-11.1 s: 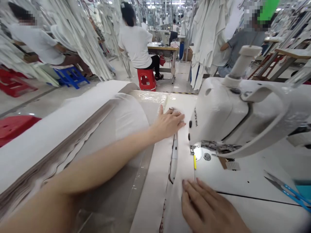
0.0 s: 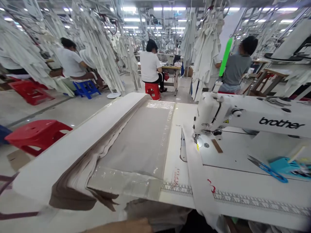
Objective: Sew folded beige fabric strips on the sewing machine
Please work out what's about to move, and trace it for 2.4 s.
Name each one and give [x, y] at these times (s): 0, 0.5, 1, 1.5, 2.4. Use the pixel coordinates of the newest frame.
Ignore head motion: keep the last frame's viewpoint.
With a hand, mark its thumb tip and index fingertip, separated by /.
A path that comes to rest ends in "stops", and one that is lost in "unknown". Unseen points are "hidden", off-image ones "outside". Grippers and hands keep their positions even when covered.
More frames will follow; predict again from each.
folded beige fabric strip: [198, 178] [184, 184] [176, 188] [177, 188] [179, 194]

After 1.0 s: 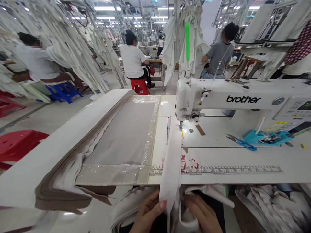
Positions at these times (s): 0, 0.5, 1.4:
left hand: [166, 200]/[172, 195] [175, 202]/[173, 191] [180, 205]/[178, 216]
right hand: [192, 216]/[179, 203] [186, 198]/[183, 190] [180, 179]/[179, 176]

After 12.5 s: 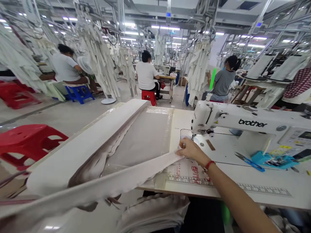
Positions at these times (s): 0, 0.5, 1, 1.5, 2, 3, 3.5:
folded beige fabric strip: [109, 183] [133, 162] [154, 159] [153, 160] [163, 160] [165, 163] [161, 162]
right hand: [177, 150]/[181, 149] [214, 169]/[214, 164] [215, 169]/[214, 167] [217, 170]/[215, 167] [217, 174]/[215, 177] [210, 173]/[206, 172] [210, 179]/[207, 178]

